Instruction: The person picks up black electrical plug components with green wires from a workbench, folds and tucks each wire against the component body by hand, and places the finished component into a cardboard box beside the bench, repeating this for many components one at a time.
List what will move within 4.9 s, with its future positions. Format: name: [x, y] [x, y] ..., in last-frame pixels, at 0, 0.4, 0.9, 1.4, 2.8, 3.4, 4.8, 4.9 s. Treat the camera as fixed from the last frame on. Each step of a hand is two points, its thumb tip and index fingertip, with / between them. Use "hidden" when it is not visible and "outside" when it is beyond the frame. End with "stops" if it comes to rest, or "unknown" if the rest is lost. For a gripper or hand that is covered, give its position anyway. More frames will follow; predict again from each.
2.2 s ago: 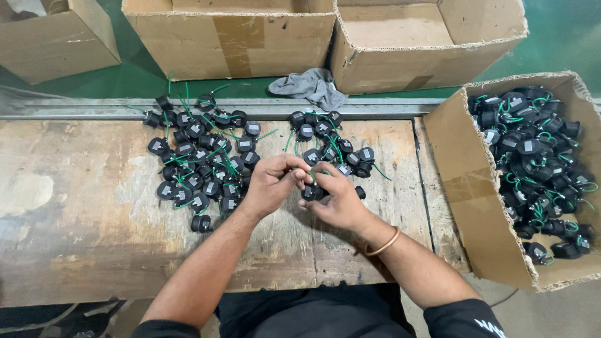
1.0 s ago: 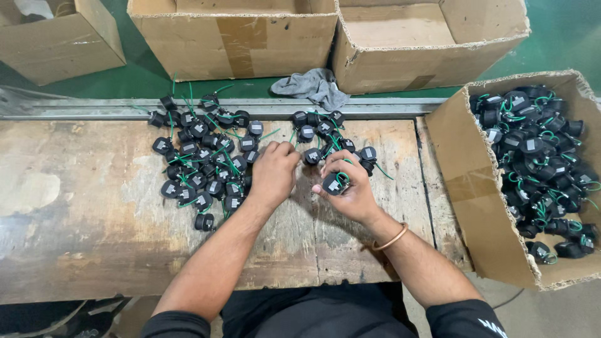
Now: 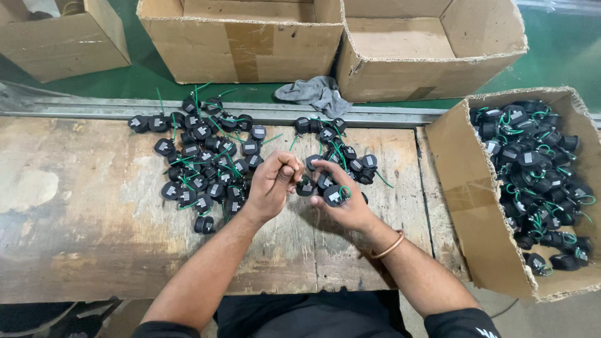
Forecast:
black plug with green wire: [334, 195] [336, 196] [338, 196] [333, 201] [352, 184] [350, 188] [364, 162] [364, 160]
black plug with green wire: [305, 187] [318, 187] [321, 180] [317, 187] [336, 171] [336, 173] [357, 159] [356, 157]
black plug with green wire: [314, 162] [314, 162] [314, 162] [314, 162] [321, 188] [317, 190] [341, 166] [342, 161]
black plug with green wire: [302, 125] [302, 125] [302, 125] [302, 125] [302, 125] [302, 125] [300, 138] [294, 149]
left hand: [292, 167]/[296, 170] [299, 167]/[301, 168] [317, 179]/[310, 175] [313, 179]/[312, 162] [306, 177]/[312, 163] [311, 177]/[304, 173] [279, 145]/[280, 144] [283, 142]/[280, 144]
right hand: [310, 203]/[314, 167] [311, 200]/[312, 177] [317, 191]/[321, 170] [313, 195]/[322, 176] [333, 185]/[326, 163] [326, 191]/[329, 166] [357, 168]/[353, 149] [360, 165]/[354, 147]

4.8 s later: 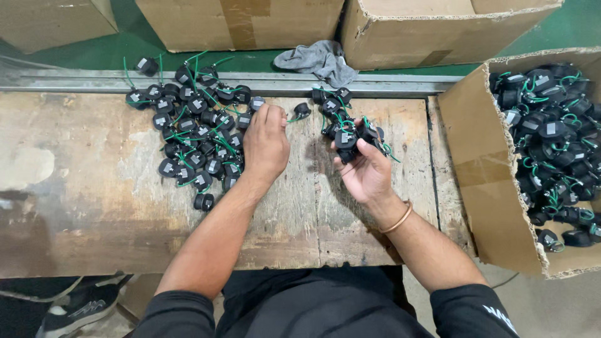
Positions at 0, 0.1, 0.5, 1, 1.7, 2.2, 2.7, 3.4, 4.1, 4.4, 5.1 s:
black plug with green wire: [370, 136] [369, 134] [359, 152] [358, 161] [355, 161] [386, 146] [592, 115] hidden hidden hidden hidden
black plug with green wire: [362, 132] [361, 130] [350, 139] [357, 140] [355, 140] [381, 126] outside hidden hidden hidden hidden
black plug with green wire: [346, 140] [346, 135] [327, 136] [331, 138] [330, 140] [361, 126] [583, 93] hidden hidden hidden hidden
black plug with green wire: [301, 111] [296, 123] [305, 160] [322, 155] [313, 152] [355, 149] [575, 107] hidden hidden hidden hidden
black plug with green wire: [370, 150] [370, 150] [370, 150] [370, 150] [370, 150] [370, 150] [370, 150] [370, 150] [370, 150] [336, 148] [333, 161]
black plug with green wire: [318, 96] [318, 96] [318, 96] [318, 96] [318, 96] [318, 96] [318, 96] [318, 96] [318, 96] [287, 96] [278, 97]
black plug with green wire: hidden hidden hidden hidden hidden [329, 106] [329, 106] [329, 106] [329, 106] [303, 103] [297, 105]
black plug with green wire: hidden hidden hidden hidden hidden hidden [351, 126] [351, 126] [351, 126] [323, 128] [314, 126]
black plug with green wire: hidden hidden hidden hidden hidden hidden [358, 140] [358, 140] [358, 140] [320, 143] [315, 144]
black plug with green wire: [375, 135] [375, 135] [375, 135] [375, 135] [375, 135] [375, 135] [375, 135] [375, 135] [371, 136] [335, 136] [335, 139]
black plug with green wire: hidden hidden hidden hidden hidden hidden [361, 176] [361, 176] [361, 176] [349, 171] [332, 187]
left hand: [281, 119]/[281, 117] [284, 115]/[282, 117] [279, 137]/[287, 138] [303, 144]/[308, 142] [311, 142]/[301, 139] [311, 148]/[304, 133] [312, 143]/[310, 130] [315, 140]/[314, 132] [320, 144]/[317, 131] [316, 147]/[312, 129] [287, 133]/[284, 126]
right hand: [362, 142]/[358, 122] [366, 139]/[360, 120] [344, 158]/[346, 126] [328, 167]/[349, 130] [329, 168]/[349, 131] [374, 154]/[379, 108] outside [568, 51]/outside [366, 165]/[358, 115] [322, 160]/[321, 118] [329, 151]/[331, 117]

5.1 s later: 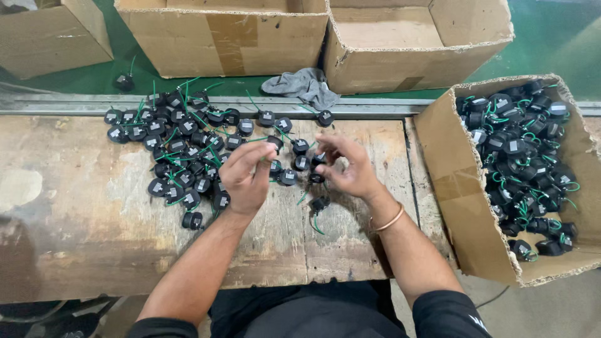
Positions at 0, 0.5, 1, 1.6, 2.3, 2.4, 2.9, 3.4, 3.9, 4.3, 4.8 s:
black plug with green wire: [317, 177] [303, 176] [301, 178] [343, 147] [312, 169] [311, 169] [305, 174] [352, 120] [346, 131] [321, 148] [320, 165]
black plug with green wire: [324, 118] [324, 118] [324, 118] [324, 118] [324, 118] [324, 118] [324, 118] [324, 118] [332, 133] [308, 166] [302, 176]
left hand: [275, 152]/[271, 146] [295, 171]/[297, 162] [305, 176]/[290, 171] [308, 191]/[320, 184] [298, 178]/[304, 166] [304, 180]/[303, 167] [298, 168]/[301, 162] [301, 165]/[303, 157] [292, 159]/[290, 145] [289, 160]/[293, 151] [301, 168]/[291, 163]
right hand: [315, 169]/[316, 137] [305, 191]/[305, 171] [303, 183]/[301, 167] [331, 152]/[329, 126] [306, 184]/[304, 161] [307, 180]/[305, 159] [299, 182]/[299, 157] [328, 118]/[339, 91] [311, 140]/[328, 119] [294, 185]/[307, 155] [293, 182]/[307, 163]

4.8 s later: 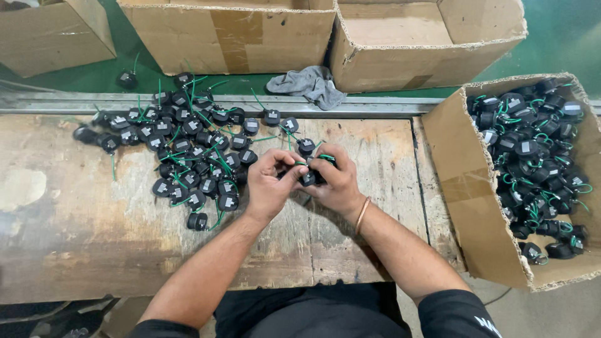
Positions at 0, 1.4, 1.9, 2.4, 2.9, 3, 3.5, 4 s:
black plug with green wire: [326, 165] [319, 184] [325, 178] [338, 173] [370, 142] [368, 143] [334, 168] [341, 166]
black plug with green wire: [308, 177] [297, 176] [308, 168] [316, 164] [362, 127] [359, 129] [319, 159] [330, 152]
black plug with green wire: hidden hidden hidden hidden [279, 172] [278, 165] [310, 179] [305, 167]
left hand: [306, 168]/[296, 163] [290, 160]/[292, 157] [301, 174]/[298, 165] [295, 168]/[288, 159] [278, 183]/[280, 175] [283, 169]/[283, 161] [300, 174]/[303, 163] [285, 163]/[293, 154]
right hand: [298, 182]/[312, 163] [296, 193]/[294, 161] [301, 184]/[305, 159] [307, 177]/[317, 152] [367, 131]/[358, 114] [359, 136]/[353, 117] [316, 179]/[306, 151] [317, 171]/[322, 144]

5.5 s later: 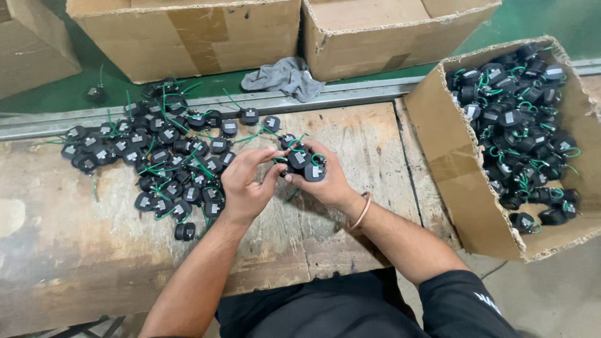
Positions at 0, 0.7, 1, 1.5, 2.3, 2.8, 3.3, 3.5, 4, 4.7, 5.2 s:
black plug with green wire: [315, 172] [495, 110] hidden hidden hidden hidden hidden hidden hidden hidden hidden
black plug with green wire: [249, 116] [249, 116] [249, 116] [249, 116] [249, 116] [248, 116] [237, 124] [245, 126] stops
black plug with green wire: [271, 124] [271, 124] [271, 124] [271, 124] [271, 124] [270, 137] [268, 144] [275, 162] [261, 167] hidden hidden
black plug with green wire: [287, 141] [287, 141] [287, 141] [287, 141] [287, 141] [285, 144] [293, 153] [297, 156] [291, 154] stops
black plug with green wire: hidden [291, 159] [290, 159] [291, 162] [295, 162] [293, 156] [305, 167] [303, 170] stops
black plug with green wire: [309, 151] [309, 151] [309, 151] [309, 151] [303, 152] [300, 152] [309, 155] [312, 156] [311, 154] [303, 169] [305, 169]
left hand: [283, 166]/[273, 151] [289, 166]/[287, 148] [288, 167]/[287, 150] [295, 171]/[296, 157] [297, 173]/[292, 159] [288, 146]/[258, 107] [290, 149]/[277, 133] [290, 164]/[282, 150] [264, 160]/[269, 153] [298, 182]/[296, 171] [278, 170]/[267, 166]
right hand: [288, 179]/[293, 148] [544, 101]/[512, 56] [552, 114]/[511, 58] [537, 106]/[553, 81] [293, 147]/[286, 113] [285, 166]/[274, 127] [304, 179]/[288, 149] [311, 170]/[300, 149] [317, 149]/[315, 144] [297, 183]/[295, 158] [294, 173]/[298, 160]

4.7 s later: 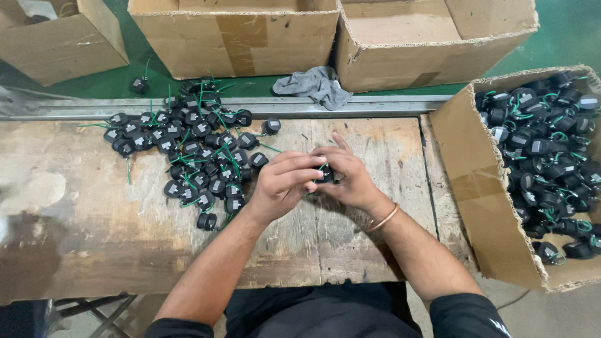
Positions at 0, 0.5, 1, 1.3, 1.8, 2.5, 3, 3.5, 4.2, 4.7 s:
black plug with green wire: hidden hidden [289, 180] [306, 181] [326, 166] [350, 153] [333, 160] hidden hidden [366, 156]
black plug with green wire: [324, 174] [326, 173] [354, 147] [326, 187] [340, 171] [354, 140] [335, 155] hidden hidden [374, 153]
black plug with green wire: [299, 176] [299, 176] hidden hidden hidden [314, 160] [297, 165] [314, 184] [316, 183] [349, 151]
left hand: [317, 186]/[317, 175] [298, 173]/[289, 168] [290, 184]/[295, 177] [304, 182]/[302, 175] [312, 179]/[316, 168] [302, 173]/[317, 164] [296, 157]/[299, 150] [310, 174]/[314, 171] [318, 177]/[309, 171] [332, 208]/[333, 175]
right hand: [314, 187]/[316, 162] [313, 177]/[319, 164] [340, 148]/[339, 131] [317, 196]/[307, 167] [318, 175]/[325, 156] [333, 155]/[347, 126] [319, 181]/[318, 149] [310, 199]/[306, 173] [313, 193]/[312, 172] [340, 159]/[356, 149]

